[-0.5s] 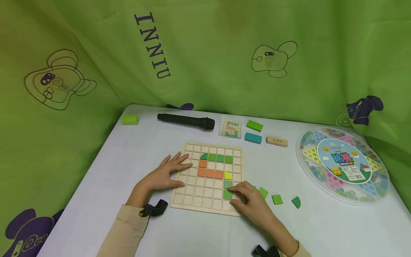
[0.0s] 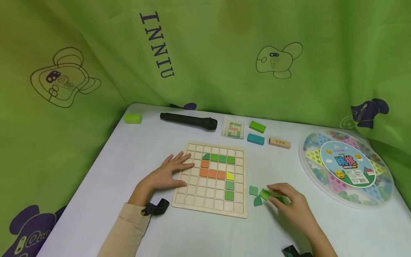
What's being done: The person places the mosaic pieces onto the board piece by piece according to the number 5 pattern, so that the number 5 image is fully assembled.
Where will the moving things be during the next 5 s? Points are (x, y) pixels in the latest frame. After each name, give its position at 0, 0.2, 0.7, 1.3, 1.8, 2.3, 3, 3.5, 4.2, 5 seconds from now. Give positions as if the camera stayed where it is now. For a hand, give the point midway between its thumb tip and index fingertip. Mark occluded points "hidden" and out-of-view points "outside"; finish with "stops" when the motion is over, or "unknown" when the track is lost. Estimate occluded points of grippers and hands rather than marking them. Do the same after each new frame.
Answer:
dark green quarter-circle tile: (299, 204) (299, 204) (299, 205) (297, 205) (288, 203) (245, 204) (228, 206) stops
green square tile: (265, 194) (265, 194) (265, 194) (265, 194) (265, 194) (265, 194) (265, 194) (265, 194) (264, 195) (253, 195)
right hand: (268, 195) (287, 198) (301, 205) (298, 206) (287, 205) (244, 207) (227, 208) (227, 208) (254, 196) (254, 197)

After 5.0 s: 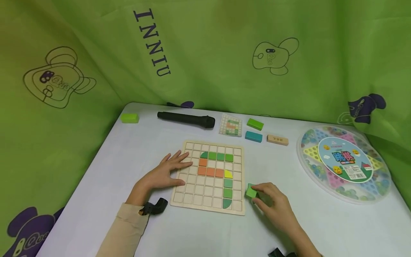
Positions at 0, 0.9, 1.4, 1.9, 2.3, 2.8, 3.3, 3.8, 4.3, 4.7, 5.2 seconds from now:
green square tile: (251, 193) (218, 202) stops
green square tile: (277, 198) (277, 198) (277, 198) (277, 198) (277, 198) (272, 193) (230, 200) (209, 201) stops
right hand: (252, 195) (217, 205) (221, 203) (258, 195) (281, 200) (275, 196) (232, 203) (211, 204) (208, 204) (210, 204) (237, 201)

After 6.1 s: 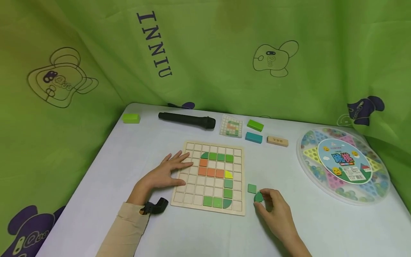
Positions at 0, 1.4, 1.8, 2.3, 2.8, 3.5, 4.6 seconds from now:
dark green quarter-circle tile: (258, 198) (198, 199) stops
teal-green square tile: (252, 188) (252, 188) (252, 188) (252, 188) (251, 187) (250, 186) (199, 189)
right hand: (258, 199) (197, 202) (197, 201) (198, 201) (232, 188) (250, 188) (198, 191)

